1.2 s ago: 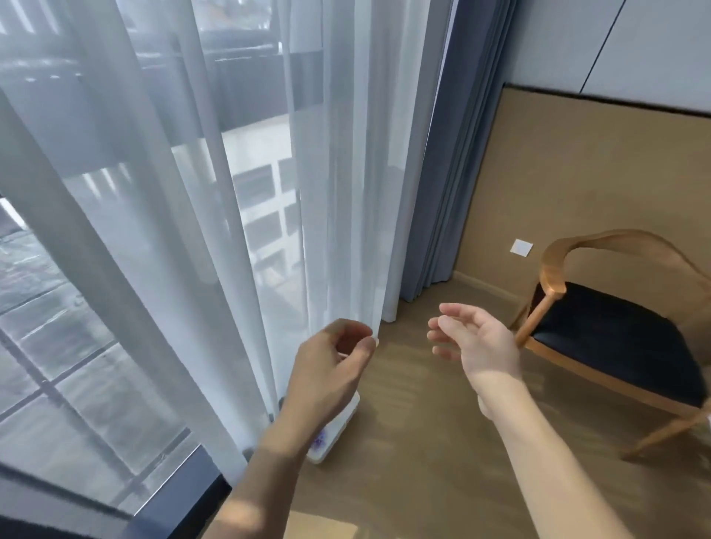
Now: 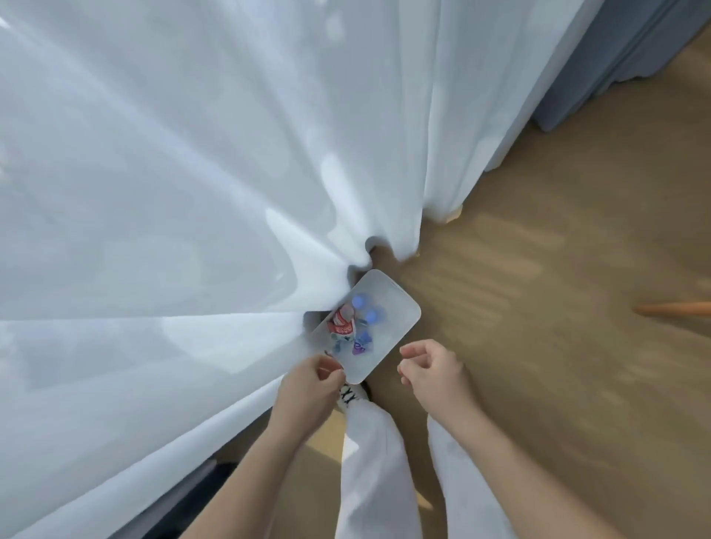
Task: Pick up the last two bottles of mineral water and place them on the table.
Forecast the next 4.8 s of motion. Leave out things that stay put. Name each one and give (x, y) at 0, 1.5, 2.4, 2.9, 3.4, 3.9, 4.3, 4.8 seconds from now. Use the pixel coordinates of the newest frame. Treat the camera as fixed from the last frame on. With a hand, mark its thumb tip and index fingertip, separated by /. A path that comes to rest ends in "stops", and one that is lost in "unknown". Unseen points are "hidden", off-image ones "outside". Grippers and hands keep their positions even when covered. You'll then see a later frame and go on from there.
clear water bottle with blue cap: (355, 312) (378, 310) (234, 502) hidden hidden hidden hidden hidden
clear water bottle with blue cap: (368, 326) (411, 321) (332, 483) hidden hidden hidden hidden hidden
left hand: (340, 376)/(346, 376) (380, 287)/(385, 287) (186, 431)/(268, 421) unknown
right hand: (404, 366)/(397, 357) (410, 280)/(397, 300) (288, 438)/(285, 377) unknown

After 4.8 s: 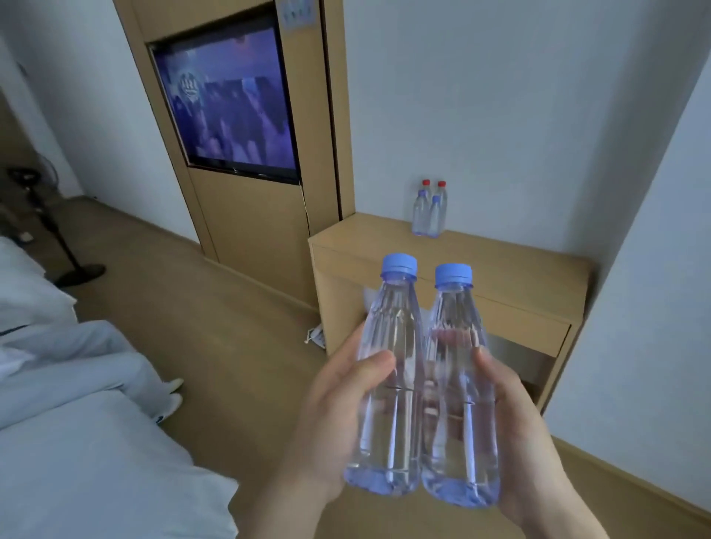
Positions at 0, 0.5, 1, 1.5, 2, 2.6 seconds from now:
clear water bottle with blue cap: (389, 381) (411, 280) (369, 217) (379, 201) (403, 206) (412, 218)
clear water bottle with blue cap: (458, 392) (448, 279) (390, 211) (395, 204) (414, 208) (424, 221)
left hand: (399, 369)/(401, 318) (418, 267)/(415, 250) (379, 211)/(382, 205) (388, 195)/(387, 197) (409, 211)/(402, 204) (417, 221)/(412, 215)
right hand: (465, 356)/(418, 335) (446, 255)/(425, 258) (386, 206)/(380, 208) (394, 196)/(390, 201) (405, 212)/(414, 204) (415, 224)/(427, 219)

